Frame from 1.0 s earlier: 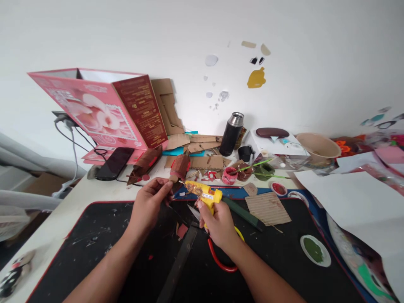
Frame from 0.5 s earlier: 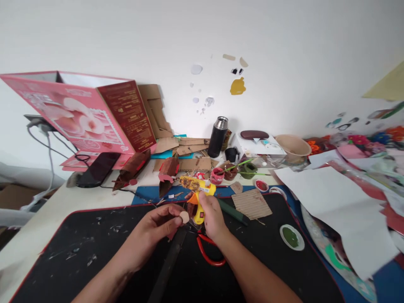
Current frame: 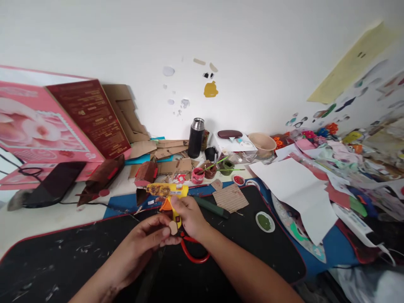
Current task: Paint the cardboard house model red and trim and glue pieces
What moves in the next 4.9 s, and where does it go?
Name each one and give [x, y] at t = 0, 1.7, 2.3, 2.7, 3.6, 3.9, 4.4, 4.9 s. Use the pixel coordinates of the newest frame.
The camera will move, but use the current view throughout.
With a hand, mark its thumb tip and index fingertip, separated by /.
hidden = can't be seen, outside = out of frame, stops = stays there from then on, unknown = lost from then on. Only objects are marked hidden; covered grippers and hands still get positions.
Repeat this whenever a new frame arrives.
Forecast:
yellow hot glue gun: [170, 194] [161, 189] hidden hidden [150, 182] [134, 180] [136, 181] [137, 182]
small round cardboard disc: [173, 227] [163, 219] hidden hidden [156, 210] [132, 203] [130, 205] [128, 204]
long translucent glue stick: hidden hidden hidden hidden [179, 148] [182, 162] [191, 174] [189, 181]
left hand: [172, 228]/[172, 228] [159, 214]/[158, 222] unknown

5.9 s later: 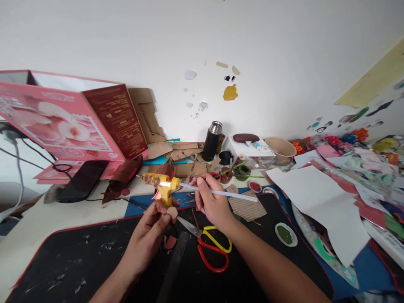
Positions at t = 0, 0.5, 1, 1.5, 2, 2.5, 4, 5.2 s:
yellow hot glue gun: [165, 185] [166, 187] [165, 189] [164, 192] [168, 195] [169, 192] [173, 195] [172, 191]
small round cardboard disc: [172, 213] [177, 216] [178, 217] [177, 221] [182, 225] [178, 225] [182, 226] [177, 226]
long translucent glue stick: [218, 192] [217, 192] [217, 189] [217, 195] [220, 195] [221, 193] [225, 199] [219, 206]
left hand: [171, 212]/[165, 216] [176, 214]/[170, 221] [176, 216]/[171, 222] [173, 221]/[170, 228] [176, 225]/[173, 233] [174, 223]/[171, 230] [177, 226]/[176, 233] [174, 223]/[171, 229]
right hand: [196, 176]/[193, 187] [196, 176]/[192, 186] [197, 175]/[192, 185] [194, 185]/[193, 196] [193, 186]/[193, 199] [198, 186]/[198, 199] [195, 191]/[195, 205] [194, 199]/[189, 208]

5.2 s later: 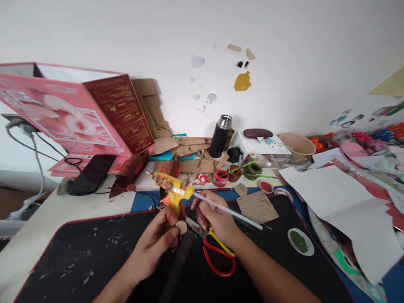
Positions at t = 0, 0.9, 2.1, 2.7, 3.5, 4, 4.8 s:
yellow hot glue gun: [176, 190] [182, 193] [210, 187] [205, 192] [199, 197] stops
small round cardboard disc: [181, 227] [184, 240] [147, 181] [159, 183] [164, 189] stops
long translucent glue stick: [226, 210] [235, 211] [250, 197] [242, 195] [248, 202] [252, 207] [254, 208]
left hand: [177, 225]/[174, 229] [178, 237]/[179, 238] [149, 184]/[141, 190] [161, 186]/[154, 191] [164, 190]/[161, 198] [163, 189]/[158, 197] [168, 190]/[162, 199]
right hand: [199, 200]/[194, 209] [177, 204]/[174, 213] [209, 188]/[194, 202] [203, 193]/[188, 208] [192, 199]/[186, 213] stops

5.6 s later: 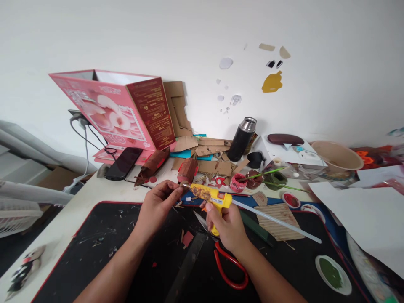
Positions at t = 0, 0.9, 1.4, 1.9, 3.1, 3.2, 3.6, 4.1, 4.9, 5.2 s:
long translucent glue stick: [275, 221] [276, 222] [279, 225] stops
right hand: [204, 201]/[202, 212] [202, 203]/[204, 217] [205, 201]/[209, 220] [206, 200]/[211, 219] [206, 201]/[209, 217] [206, 201]/[209, 217] [204, 203]/[209, 220] [207, 200]/[210, 216] [205, 201]/[207, 215] [204, 203]/[207, 217]

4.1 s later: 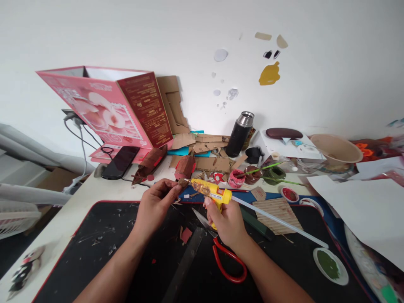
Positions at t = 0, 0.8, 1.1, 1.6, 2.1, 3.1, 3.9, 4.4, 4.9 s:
yellow hot glue gun: [214, 194] [212, 194] [211, 195] [212, 196] [213, 196] [216, 196] [135, 228] [127, 228] [139, 240]
small round cardboard disc: [183, 183] [179, 181] [179, 181] [181, 182] [182, 182] [185, 185] [103, 186] [116, 189] [129, 192]
long translucent glue stick: [278, 221] [276, 221] [276, 221] [276, 222] [277, 224] [281, 224] [157, 280] [118, 276] [116, 285]
left hand: [184, 185]/[178, 191] [182, 183]/[175, 189] [181, 183]/[175, 189] [184, 184]/[177, 189] [183, 185]/[178, 189] [183, 188]/[183, 190] [105, 193]/[103, 197] unknown
right hand: [204, 197]/[208, 212] [202, 198]/[205, 212] [202, 200]/[204, 214] [201, 201]/[203, 212] [202, 201]/[205, 215] [204, 198]/[206, 211] [146, 233]/[157, 223] [133, 237]/[149, 220] [215, 211]/[219, 214]

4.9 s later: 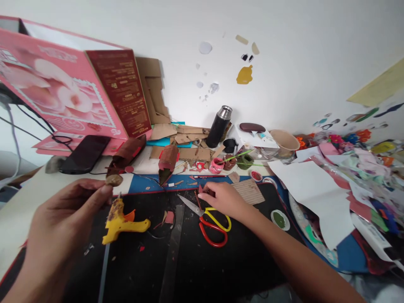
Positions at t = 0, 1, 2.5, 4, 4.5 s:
small round cardboard disc: [114, 180] [174, 174] [180, 180] [176, 179] [180, 183]
thin red-brown cardboard strip: [198, 199] [196, 197] [192, 196] [189, 182] [192, 182]
left hand: [117, 185]/[111, 191] [178, 176]/[167, 182] [179, 183]/[174, 186] [179, 180]/[171, 186] [183, 184]/[173, 190]
right hand: [199, 194]/[203, 197] [196, 203]/[198, 203] [199, 203]/[200, 203] [195, 175]/[195, 178] [199, 174]/[200, 177]

